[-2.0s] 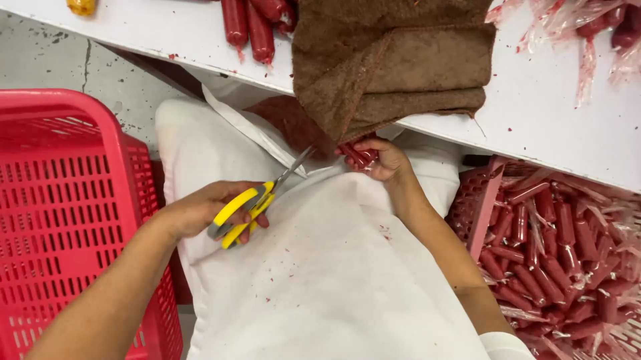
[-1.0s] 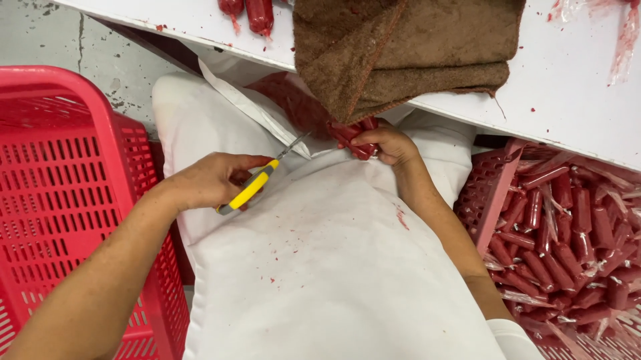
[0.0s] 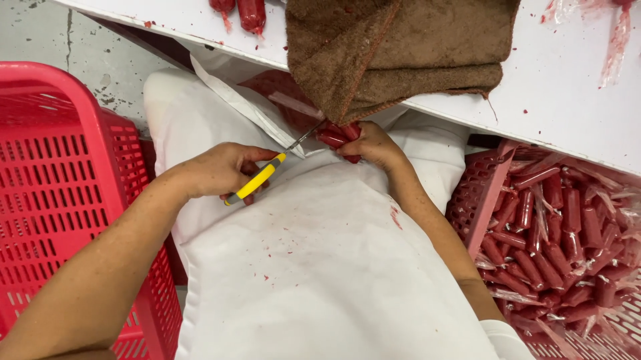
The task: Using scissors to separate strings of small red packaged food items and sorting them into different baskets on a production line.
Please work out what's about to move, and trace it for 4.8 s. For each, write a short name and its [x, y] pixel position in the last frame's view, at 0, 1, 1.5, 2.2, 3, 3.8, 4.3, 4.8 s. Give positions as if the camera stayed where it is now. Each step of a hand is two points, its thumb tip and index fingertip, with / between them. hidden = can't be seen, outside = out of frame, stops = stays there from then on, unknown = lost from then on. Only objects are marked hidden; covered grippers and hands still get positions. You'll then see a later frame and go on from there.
yellow and grey scissors: [268, 170] [272, 161] [263, 164] [255, 151] hidden [244, 130] stops
bunch of red wrapped sausages: [340, 137] [334, 133] [335, 135] [351, 146] hidden hidden hidden hidden
bunch of red wrapped sausages: hidden hidden hidden hidden hidden hidden outside [609, 86]
left hand: [254, 189]/[274, 160] [265, 183]/[283, 153] [254, 186]/[276, 156] [259, 166]/[263, 138] unknown
right hand: [335, 156]/[340, 142] [337, 157]/[341, 144] [341, 158]/[339, 142] [342, 174]/[337, 138] unknown

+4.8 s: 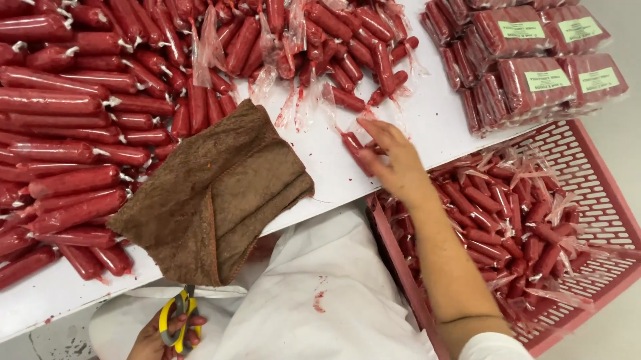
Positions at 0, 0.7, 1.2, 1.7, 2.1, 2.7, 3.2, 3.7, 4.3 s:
yellow and grey scissors: [180, 314] [180, 311] [184, 310] [186, 310] [185, 313] [182, 313] [149, 334] [207, 351] [212, 333]
bunch of red wrapped sausages: [359, 152] [385, 81] [387, 92] [446, 108] [361, 103] [310, 132] [298, 291] [268, 253] [258, 262]
left hand: [185, 316]/[189, 306] [183, 314]/[188, 304] [184, 315]/[192, 306] [186, 314]/[193, 307] [185, 317]/[191, 309] [183, 316]/[187, 304] [154, 345]/[153, 328] outside/[212, 328] [205, 353]/[216, 319]
right hand: [360, 151]/[358, 120] [378, 94]/[364, 81] [389, 107]/[380, 75] [433, 132]/[438, 98] [364, 130]/[370, 111] [315, 146]/[303, 127] [304, 310]/[288, 286] [258, 258]/[264, 252] [255, 273]/[263, 264]

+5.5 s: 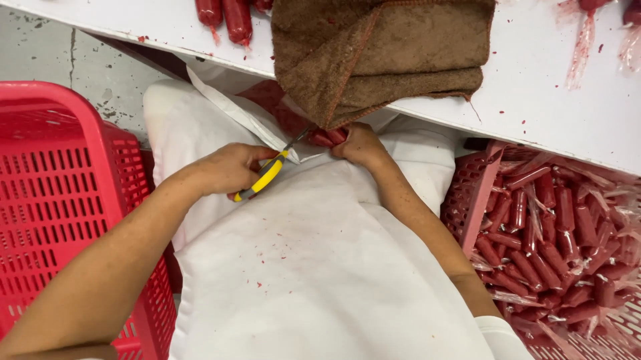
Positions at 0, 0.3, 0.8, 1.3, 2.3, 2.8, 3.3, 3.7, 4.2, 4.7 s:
yellow and grey scissors: [272, 168] [275, 166] [280, 169] [258, 143] [260, 133] [248, 133] [239, 129] [240, 129] [246, 121] [240, 126]
bunch of red wrapped sausages: [329, 135] [326, 139] [330, 134] [340, 148] hidden hidden hidden hidden hidden hidden
left hand: [258, 181]/[278, 159] [267, 179]/[282, 155] [277, 185]/[289, 157] [250, 151]/[268, 121] [266, 130]/[258, 119] [243, 137]/[250, 117] [248, 134]/[244, 112] [249, 124]/[253, 125] [258, 120]/[259, 119] [249, 125]/[250, 120]
right hand: [332, 152]/[334, 137] [331, 158]/[331, 144] [334, 150]/[338, 137] [337, 176]/[332, 142] outside outside outside outside outside outside

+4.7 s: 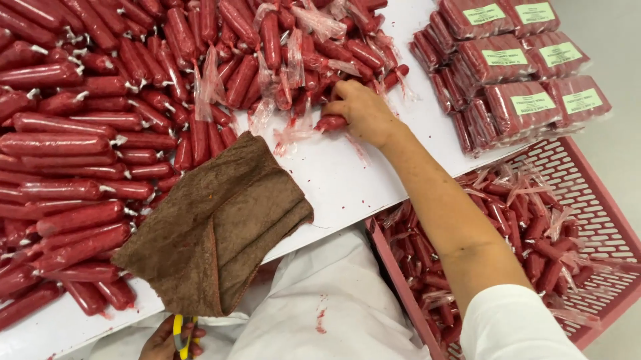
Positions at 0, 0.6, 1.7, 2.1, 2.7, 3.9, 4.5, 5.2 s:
yellow and grey scissors: [182, 334] [182, 331] [183, 331] [177, 352] outside outside outside outside
bunch of red wrapped sausages: [333, 120] [317, 153] [376, 73] [317, 277] [265, 285] [257, 299] [261, 292] [258, 287]
left hand: [189, 328]/[189, 321] [190, 325]/[187, 316] [189, 323]/[190, 321] outside/[181, 330] outside outside outside/[204, 359] outside/[209, 346]
right hand: [329, 125]/[324, 114] [326, 163]/[314, 142] [370, 98]/[383, 72] [303, 310]/[303, 275] [260, 298]/[260, 281] [260, 313]/[255, 292] [265, 304]/[261, 283] [266, 299]/[268, 283]

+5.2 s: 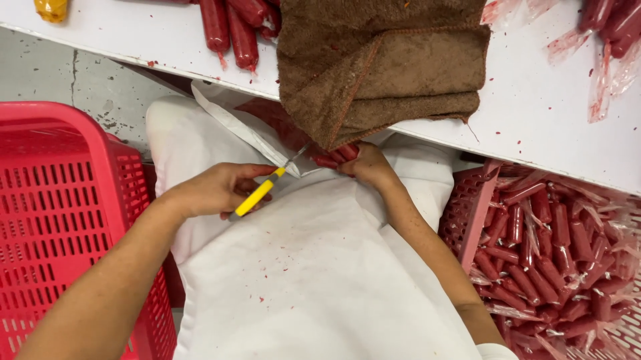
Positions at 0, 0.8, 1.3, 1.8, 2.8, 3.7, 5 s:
yellow and grey scissors: [266, 187] [259, 169] [262, 157] [264, 160] [237, 144] [244, 144] [249, 142]
bunch of red wrapped sausages: [334, 154] [346, 168] hidden hidden hidden hidden hidden
left hand: [257, 205]/[277, 172] [253, 177]/[265, 145] [259, 164]/[274, 134] [260, 165]/[271, 134] [240, 150]/[243, 130] [252, 139]/[255, 137] [259, 142]/[257, 135]
right hand: [336, 170]/[342, 157] [356, 191]/[352, 169] unknown

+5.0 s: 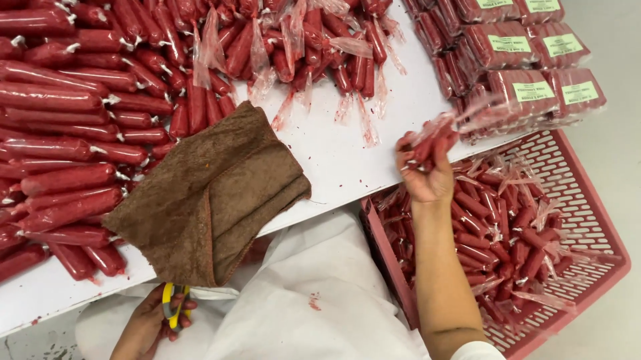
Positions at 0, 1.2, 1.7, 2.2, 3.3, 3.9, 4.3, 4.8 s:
yellow and grey scissors: [173, 303] [177, 303] [180, 303] [165, 324] [194, 342] [195, 334] [200, 327] [198, 346]
bunch of red wrapped sausages: [429, 143] outside [264, 12] [285, 275] [253, 268] [250, 273] [251, 272] [246, 262]
left hand: [181, 299]/[179, 291] [178, 299]/[184, 286] [178, 304]/[184, 287] [176, 334]/[167, 304] outside/[199, 324] [202, 351]/[204, 315] [204, 346]/[207, 310] outside/[204, 329]
right hand: [441, 143]/[435, 124] outside [274, 42]/[262, 13] [296, 290]/[287, 269] [247, 275]/[244, 266] [253, 280]/[240, 274] [254, 279]/[240, 269] [245, 270]/[251, 269]

